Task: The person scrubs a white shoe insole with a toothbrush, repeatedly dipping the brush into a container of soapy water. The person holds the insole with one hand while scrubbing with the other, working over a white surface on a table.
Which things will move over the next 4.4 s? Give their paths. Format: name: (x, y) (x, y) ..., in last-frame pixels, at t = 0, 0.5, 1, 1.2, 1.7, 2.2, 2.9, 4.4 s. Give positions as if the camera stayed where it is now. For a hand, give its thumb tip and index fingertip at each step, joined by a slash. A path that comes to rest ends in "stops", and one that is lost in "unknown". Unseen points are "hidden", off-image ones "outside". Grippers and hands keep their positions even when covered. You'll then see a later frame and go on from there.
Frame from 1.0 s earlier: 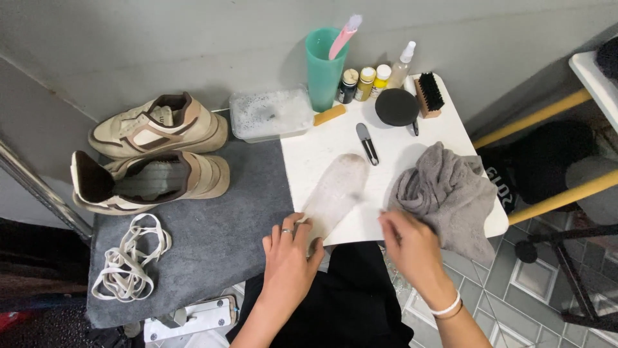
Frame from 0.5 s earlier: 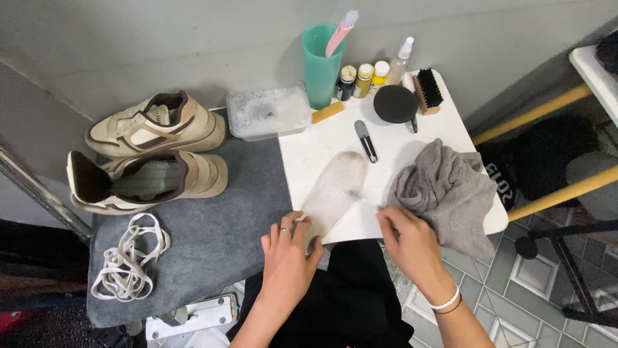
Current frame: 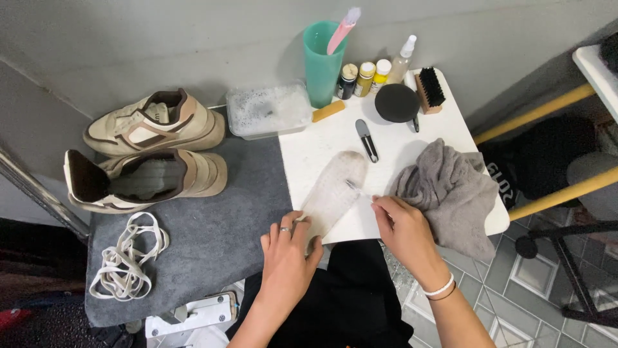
white toothbrush: (370, 197) (357, 219) (366, 192) (363, 197) (357, 206) (367, 191) (346, 214) (328, 131)
right hand: (376, 209)/(374, 206) (363, 232)/(362, 235) (371, 204)/(372, 211) (369, 209)/(366, 207) (362, 220)/(361, 222) (370, 199)/(369, 207) (350, 226)/(351, 232) (333, 138)/(330, 131)

